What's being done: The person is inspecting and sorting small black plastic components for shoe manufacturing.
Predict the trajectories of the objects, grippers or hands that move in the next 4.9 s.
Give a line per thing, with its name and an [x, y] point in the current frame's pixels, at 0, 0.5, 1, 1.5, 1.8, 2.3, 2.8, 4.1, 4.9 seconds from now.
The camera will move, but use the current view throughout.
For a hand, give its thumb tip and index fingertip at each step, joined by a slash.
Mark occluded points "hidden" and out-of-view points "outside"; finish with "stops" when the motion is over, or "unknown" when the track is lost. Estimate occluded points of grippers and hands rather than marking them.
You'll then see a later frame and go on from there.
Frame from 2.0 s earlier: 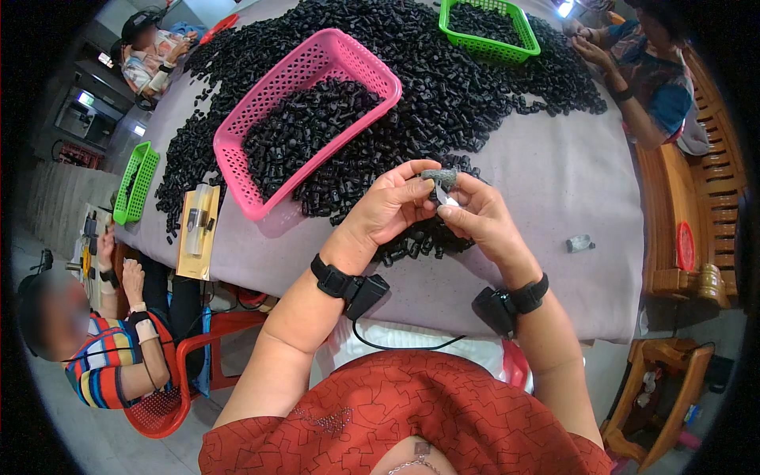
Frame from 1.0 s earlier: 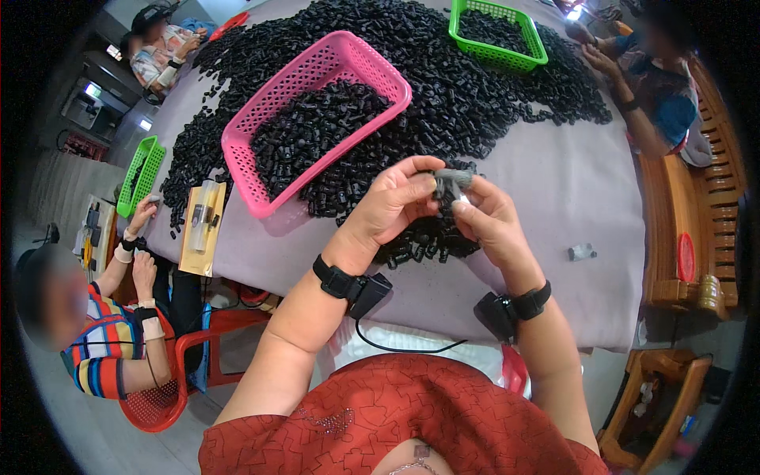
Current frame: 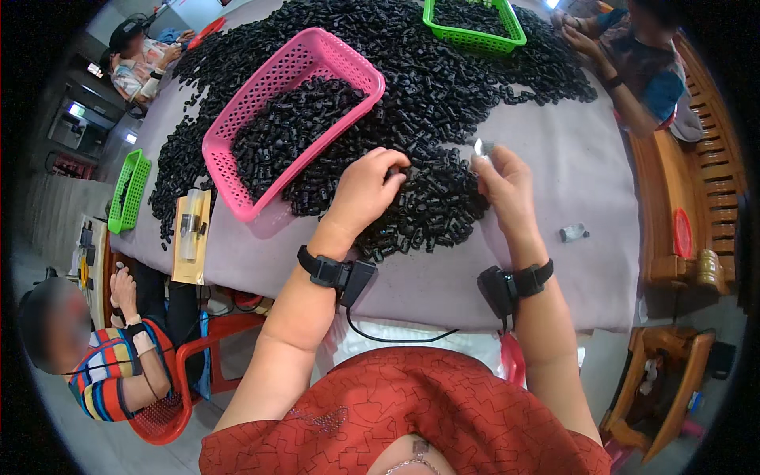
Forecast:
small trimming knife: [480, 152] [447, 176] [441, 181] [430, 195] [428, 198] [431, 192] [437, 191] [442, 182] [432, 198]
small black plastic component: [394, 172] [409, 168] [415, 169] [415, 176] [417, 178] [418, 184] [420, 187] [408, 167] [418, 187]
left hand: [401, 177]/[404, 167] [404, 167]/[413, 154] [406, 165]/[416, 152] [409, 168]/[416, 147] [410, 169]/[419, 152] [411, 171]/[424, 154] [413, 177]/[429, 157] [399, 160]/[410, 152] [410, 173]/[422, 160]
right hand: [473, 158]/[468, 151] [439, 184]/[437, 176] [434, 191]/[430, 169] [425, 206]/[419, 167] [424, 208]/[416, 170] [427, 202]/[419, 169] [429, 202]/[421, 173] [434, 192]/[430, 163] [428, 206]/[415, 171]

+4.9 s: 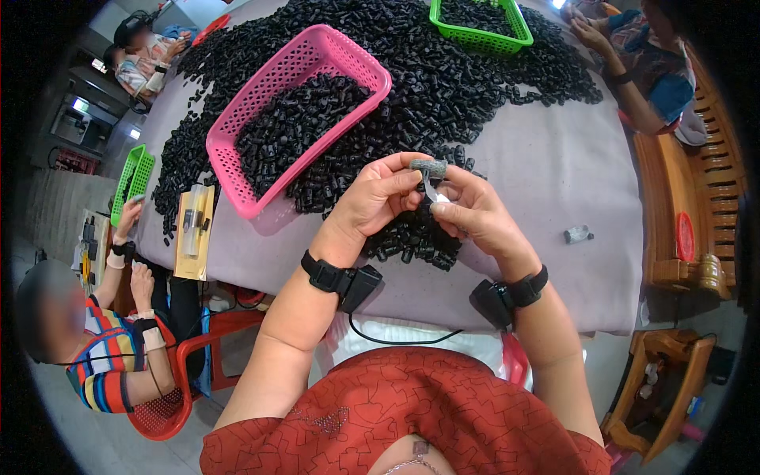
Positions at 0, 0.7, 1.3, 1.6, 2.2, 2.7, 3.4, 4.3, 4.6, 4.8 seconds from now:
small trimming knife: [437, 197] [437, 197] [442, 192] [439, 195] [460, 174] [458, 166] [448, 176] [448, 175] [448, 176] [441, 184]
left hand: [415, 171]/[428, 158] [416, 173]/[431, 159] [419, 178]/[438, 164] [415, 174]/[433, 159] [304, 122]/[298, 109] [406, 188]/[408, 171] [402, 188]/[403, 176] [402, 188]/[405, 179] [403, 184]/[405, 174] [410, 171]/[414, 161]
right hand: [433, 205]/[421, 170] [434, 204]/[422, 176] [436, 200]/[425, 178] [433, 203]/[421, 177] [448, 180]/[446, 173] [451, 173]/[451, 177] [442, 184]/[441, 174] [443, 187]/[440, 171] [441, 188]/[440, 167] [438, 195]/[436, 167]

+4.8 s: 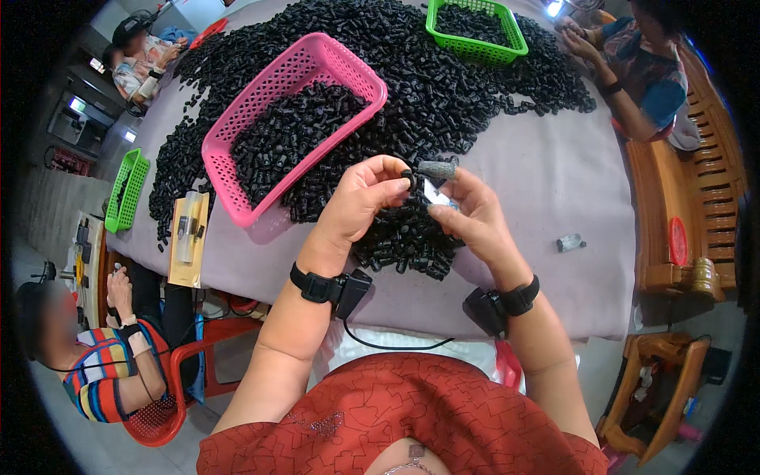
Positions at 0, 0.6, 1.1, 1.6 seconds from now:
small trimming knife: [436, 196] [431, 207] stops
small black plastic component: [408, 179] [416, 192] stops
left hand: [406, 183]/[409, 173] [406, 181]/[414, 174] [408, 185]/[421, 171] [408, 182]/[425, 169]
right hand: [433, 207]/[431, 179] [428, 219]/[424, 176] [431, 218]/[417, 186] [429, 220]/[420, 183]

